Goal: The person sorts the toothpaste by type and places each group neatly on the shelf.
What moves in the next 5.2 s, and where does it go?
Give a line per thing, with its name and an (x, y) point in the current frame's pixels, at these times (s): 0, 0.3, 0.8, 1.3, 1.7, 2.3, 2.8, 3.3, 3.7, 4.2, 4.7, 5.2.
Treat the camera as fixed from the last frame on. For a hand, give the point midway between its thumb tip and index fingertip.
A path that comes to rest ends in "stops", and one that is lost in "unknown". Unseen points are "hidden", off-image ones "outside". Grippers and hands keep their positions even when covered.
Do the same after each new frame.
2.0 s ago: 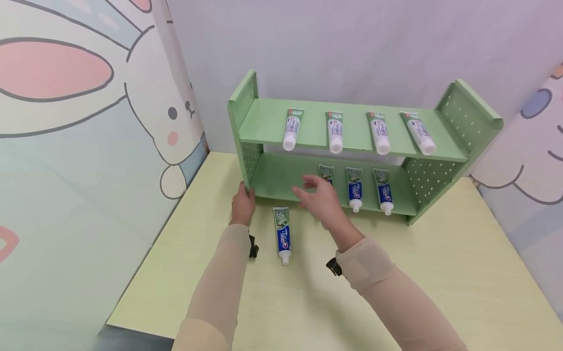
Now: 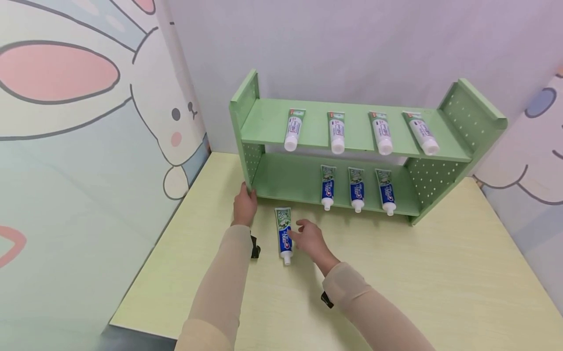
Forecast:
blue and green toothpaste tube: (284, 235) (284, 235) (284, 235) (284, 234) (284, 234) (284, 237) (284, 241) (285, 231) (286, 223) (290, 211) (293, 199) (294, 192)
right hand: (293, 230) (290, 234) (289, 240) (286, 245) (285, 246) (287, 247) (286, 249) (288, 239) (290, 230) (293, 216) (295, 203) (296, 197)

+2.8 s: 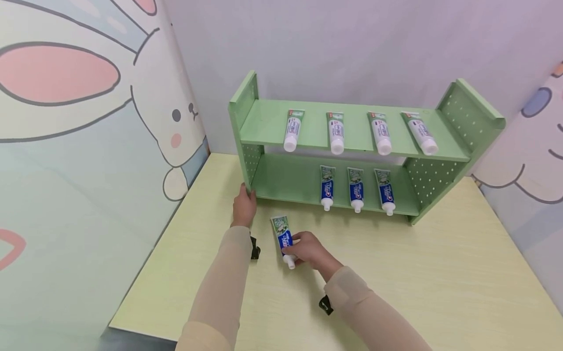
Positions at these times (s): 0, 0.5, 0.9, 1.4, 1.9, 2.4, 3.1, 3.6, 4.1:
blue and green toothpaste tube: (284, 241) (285, 231) (286, 223) (290, 211) (293, 199) (294, 192) (293, 187) stops
right hand: (286, 249) (288, 240) (290, 230) (293, 216) (295, 204) (295, 197) (294, 190) stops

